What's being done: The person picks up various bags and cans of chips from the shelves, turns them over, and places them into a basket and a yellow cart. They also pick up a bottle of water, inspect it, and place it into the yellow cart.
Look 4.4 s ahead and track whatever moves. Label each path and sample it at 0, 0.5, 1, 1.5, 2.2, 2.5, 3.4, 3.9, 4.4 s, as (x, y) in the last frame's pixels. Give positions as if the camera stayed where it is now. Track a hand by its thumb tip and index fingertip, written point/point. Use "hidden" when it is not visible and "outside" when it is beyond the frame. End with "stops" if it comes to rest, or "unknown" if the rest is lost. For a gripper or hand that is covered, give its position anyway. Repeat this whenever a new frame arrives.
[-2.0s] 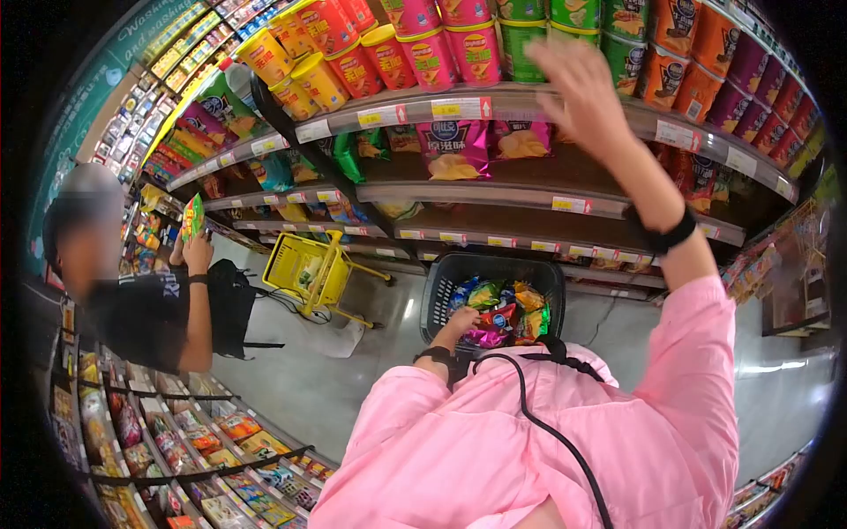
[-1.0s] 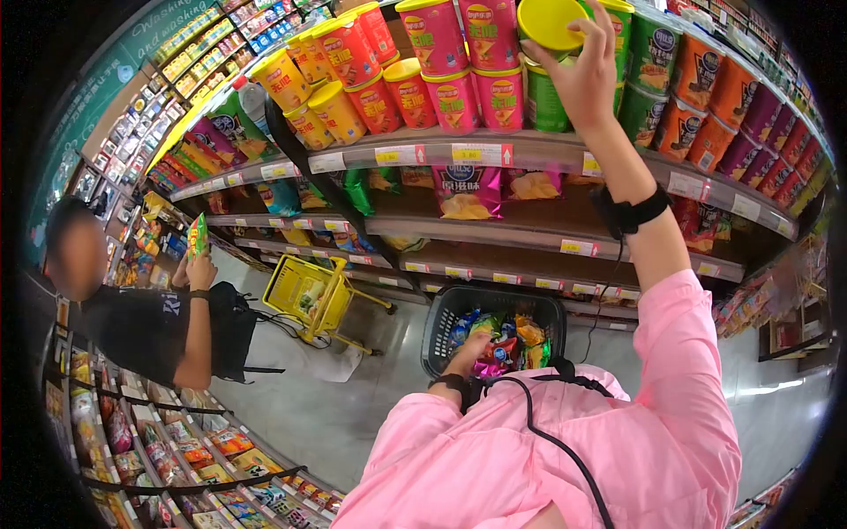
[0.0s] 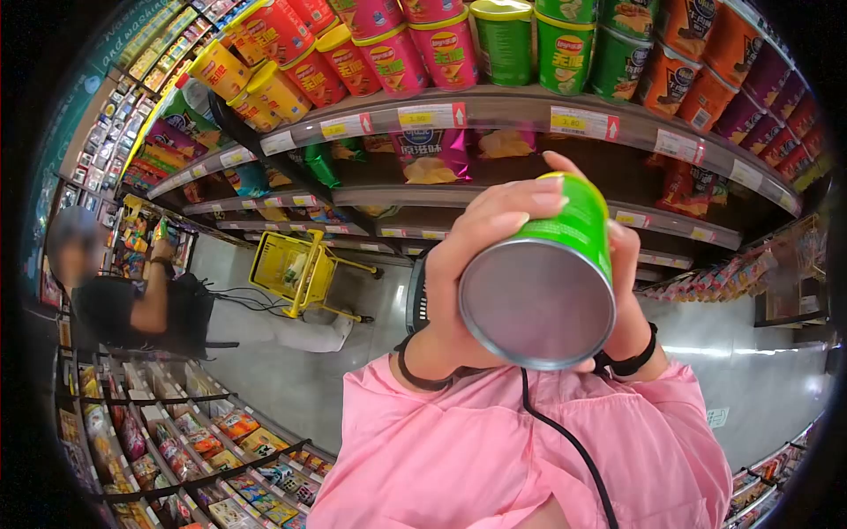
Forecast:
green chip can with yellow lid: (548, 271) (570, 303) (565, 289) (580, 332) (617, 361) (619, 367) (548, 254) (511, 297) (495, 349)
left hand: (584, 367)/(508, 219) (630, 343)/(529, 207) (632, 340)/(488, 213) (642, 376)/(451, 344) (647, 404)/(654, 258) (664, 409)/(649, 270) (600, 295)/(550, 202) (493, 267)/(504, 271) (471, 339)/(486, 344)
right hand: (622, 223)/(550, 161) (560, 207)/(502, 216) (599, 299)/(595, 170) (534, 321)/(539, 252) (574, 307)/(597, 262) (583, 323)/(616, 275) (587, 302)/(577, 229) (515, 274)/(510, 283) (496, 333)/(502, 339)

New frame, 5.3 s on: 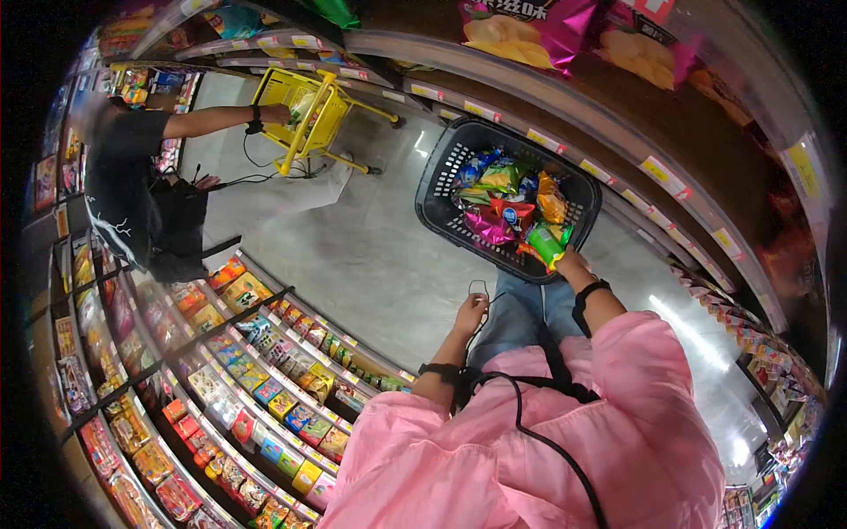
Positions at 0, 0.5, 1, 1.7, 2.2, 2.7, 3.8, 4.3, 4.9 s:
green chip can with yellow lid: (545, 246) (524, 241) (524, 241) (524, 241) (524, 241) hidden hidden hidden hidden
green chip can with yellow lid: hidden hidden hidden hidden (800, 183) (664, 299) (650, 371) (651, 311) (654, 287)
left hand: (486, 301)/(486, 298) (479, 275)/(478, 273) (514, 233)/(513, 231) (497, 227)/(498, 229) (531, 198)/(531, 180) unknown
right hand: (550, 258)/(567, 250) (610, 244)/(610, 246) (714, 283)/(712, 253) unknown

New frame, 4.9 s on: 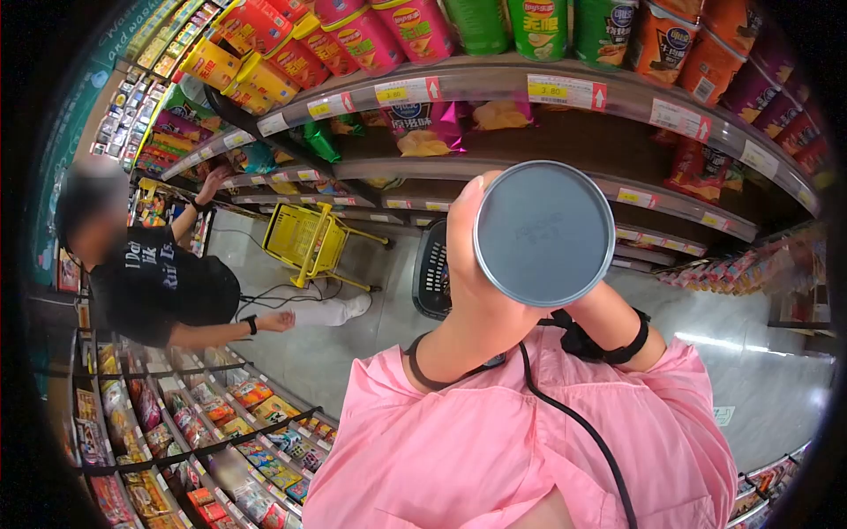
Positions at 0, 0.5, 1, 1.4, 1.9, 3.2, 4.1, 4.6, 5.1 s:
green chip can with yellow lid: (544, 234) (544, 241) (541, 238) (534, 239) (540, 231) (518, 286) (529, 317) (466, 244) (466, 244)
left hand: (593, 291)/(482, 188) (606, 288)/(503, 184) (592, 287)/(491, 185) (585, 285)/(469, 189) (578, 272)/(471, 176) (488, 273)/(491, 271) (512, 316)/(510, 312) (498, 339)/(500, 337) (471, 328)/(472, 327)
right hand: (569, 186)/(508, 195) (569, 196)/(523, 199) (541, 219)/(514, 201) (565, 194)/(511, 205) (562, 188)/(507, 197) (521, 276)/(532, 267) (521, 319)/(521, 297) (520, 305)/(516, 295) (512, 299)/(515, 297)

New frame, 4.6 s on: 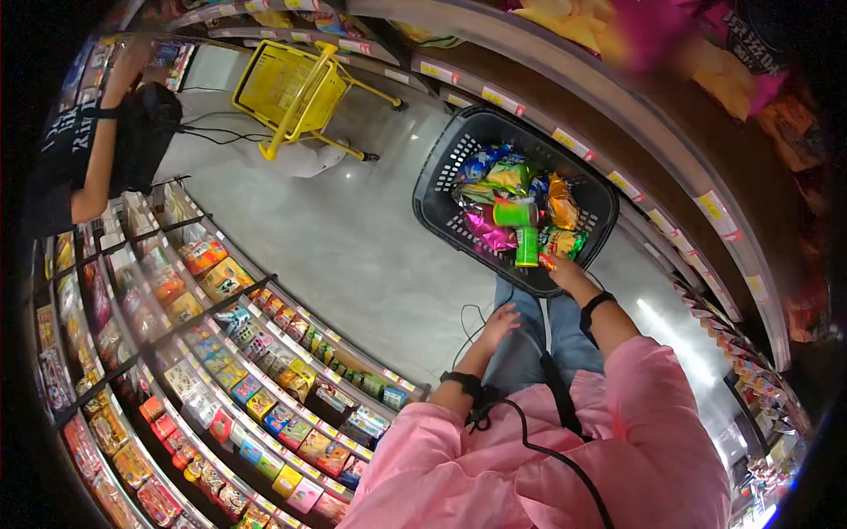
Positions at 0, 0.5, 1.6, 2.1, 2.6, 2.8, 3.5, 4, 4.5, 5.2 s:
left hand: (514, 312)/(515, 304) (488, 293)/(488, 287) (557, 291)/(556, 288) (560, 285)/(557, 278) (550, 278)/(547, 271) (551, 296)/(550, 290) (536, 281)/(537, 276) (529, 262)/(537, 259) (543, 264)/(542, 242) unknown

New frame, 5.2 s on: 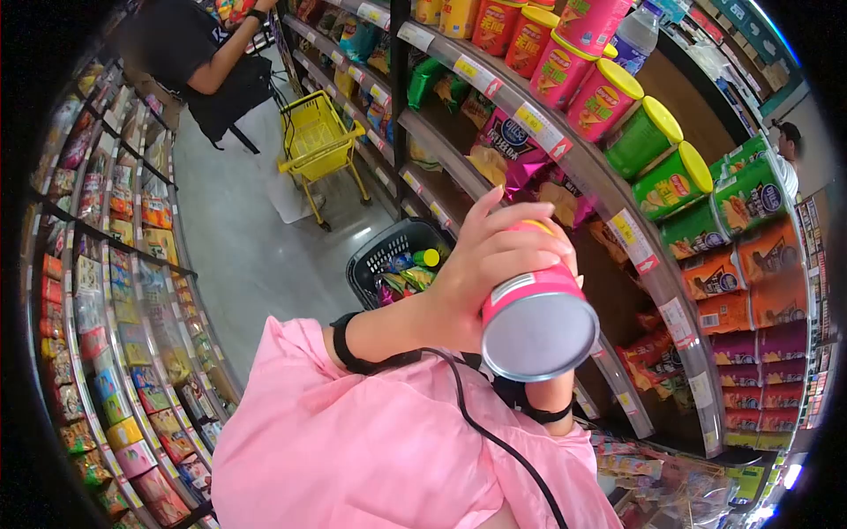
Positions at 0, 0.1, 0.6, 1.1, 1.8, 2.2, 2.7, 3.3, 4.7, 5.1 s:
pink chip can with yellow lid: (535, 307) (546, 323) (538, 332) (534, 332) (519, 397) (481, 413) (492, 414) (490, 255) (445, 327) (463, 314)
left hand: (538, 321)/(555, 258) (533, 335)/(553, 264) (530, 368)/(534, 277) (535, 381)/(538, 288) (469, 442)/(551, 365) (380, 442)/(511, 408) (385, 448)/(519, 406) (466, 255)/(487, 226) (403, 352)/(402, 348) (406, 309)/(406, 311)
right hand: (594, 272)/(555, 223) (547, 284)/(547, 233) (498, 332)/(519, 285) (491, 360)/(507, 311) (474, 362)/(477, 312) (467, 368)/(472, 316) (467, 373)/(471, 317) (530, 268)/(508, 252) (443, 335)/(463, 326) (485, 321)/(485, 320)

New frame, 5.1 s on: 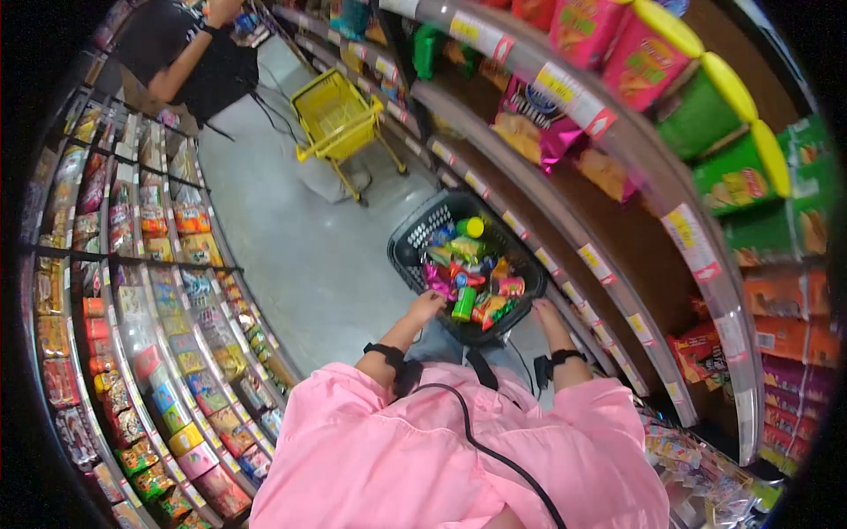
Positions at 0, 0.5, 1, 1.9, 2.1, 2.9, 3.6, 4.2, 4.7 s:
pink chip can with yellow lid: outside outside outside (629, 349) (624, 368) (602, 444) (610, 444) (599, 378) (529, 276)
left hand: (444, 299)/(445, 299) (545, 94)/(537, 54) outside (578, 359)/(635, 338) (566, 397)/(596, 366) (564, 507)/(592, 490) (609, 475)/(633, 463) (584, 432)/(617, 345) (511, 263)/(515, 254)
right hand: (532, 301)/(532, 298) (573, 355)/(570, 354) (570, 367)/(566, 366) (648, 431)/(721, 345) (639, 427)/(694, 306) (600, 383)/(608, 323) (621, 359)/(625, 337) (589, 353)/(606, 295) (578, 288)/(562, 265)

